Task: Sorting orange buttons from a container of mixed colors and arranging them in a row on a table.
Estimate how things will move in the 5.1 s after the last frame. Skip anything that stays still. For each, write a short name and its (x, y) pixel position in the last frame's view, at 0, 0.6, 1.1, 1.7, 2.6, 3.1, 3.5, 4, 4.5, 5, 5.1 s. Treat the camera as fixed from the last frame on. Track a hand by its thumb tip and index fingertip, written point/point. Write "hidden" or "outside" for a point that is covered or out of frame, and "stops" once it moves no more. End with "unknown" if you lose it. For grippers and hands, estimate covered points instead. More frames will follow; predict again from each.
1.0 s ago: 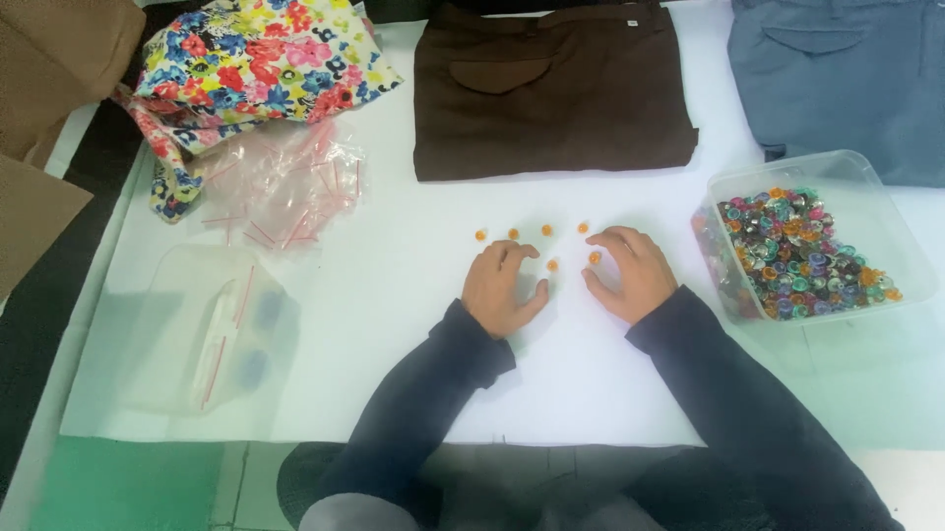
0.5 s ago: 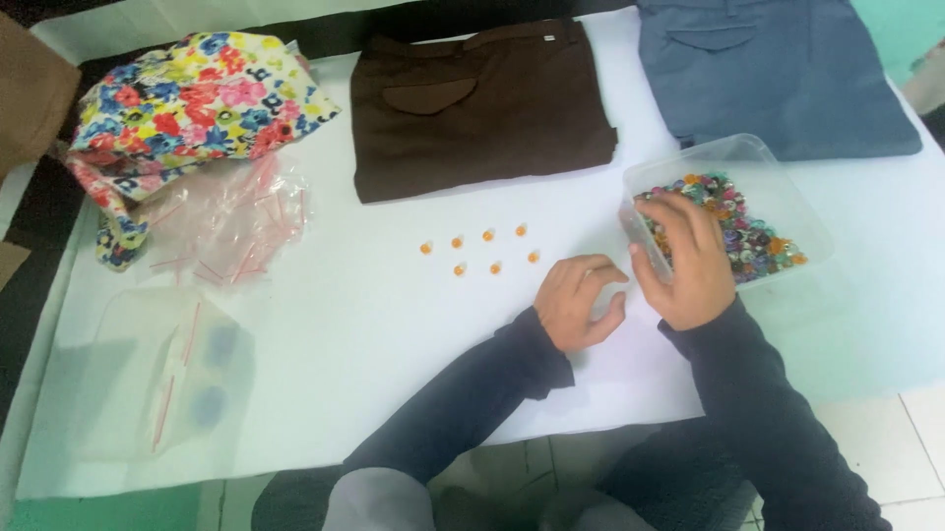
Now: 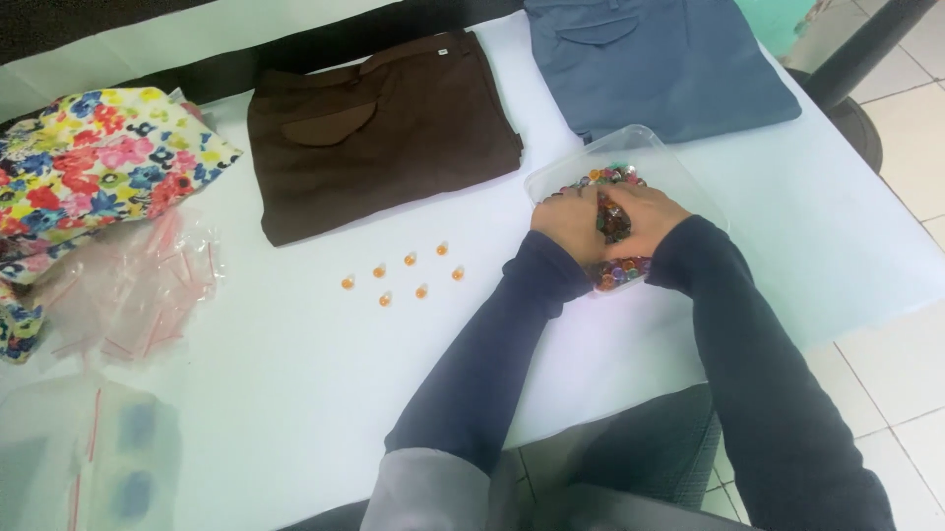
small orange button: hidden hidden hidden hidden hidden (608, 208) (610, 210) (605, 207) (475, 259) hidden hidden
left hand: (599, 236)/(588, 204) (585, 220)/(580, 210) (591, 215)/(593, 186) (587, 217)/(599, 187) (583, 216)/(599, 185) (614, 222)/(613, 197) (607, 221)/(604, 207) (606, 216)/(612, 197) (475, 268)/(476, 260) (371, 310)/(373, 301) (378, 312)/(380, 304)
right hand: (593, 261)/(594, 189) (604, 231)/(592, 183) (622, 216)/(610, 178) (619, 204)/(607, 171) (625, 196)/(611, 177) (615, 208)/(620, 165) (629, 187)/(619, 169) (607, 203)/(609, 190) (482, 261)/(476, 254) (395, 317)/(399, 295) (395, 316)/(400, 297)

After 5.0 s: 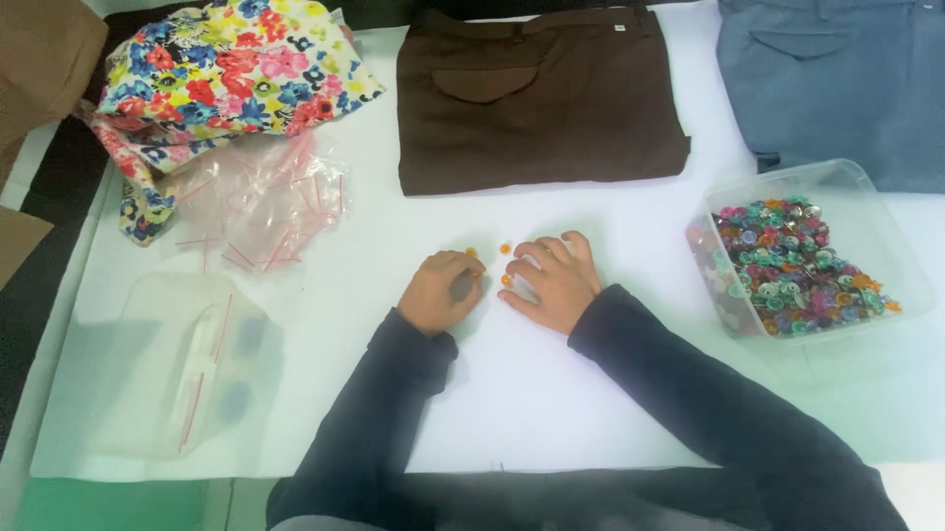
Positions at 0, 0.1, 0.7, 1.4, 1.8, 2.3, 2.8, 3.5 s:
left hand: (479, 281)/(483, 272) (485, 285)/(489, 277) (475, 292)/(476, 284) (481, 291)/(483, 274) (482, 286)/(478, 270) (469, 287)/(467, 275) (463, 266)/(472, 250) (471, 272)/(480, 255)
right hand: (504, 294)/(512, 273) (503, 293)/(511, 275) (513, 291)/(514, 277) (549, 283)/(548, 271) (578, 273)/(568, 255) (598, 274)/(590, 268) (592, 251)/(579, 248) (583, 261)/(569, 249)

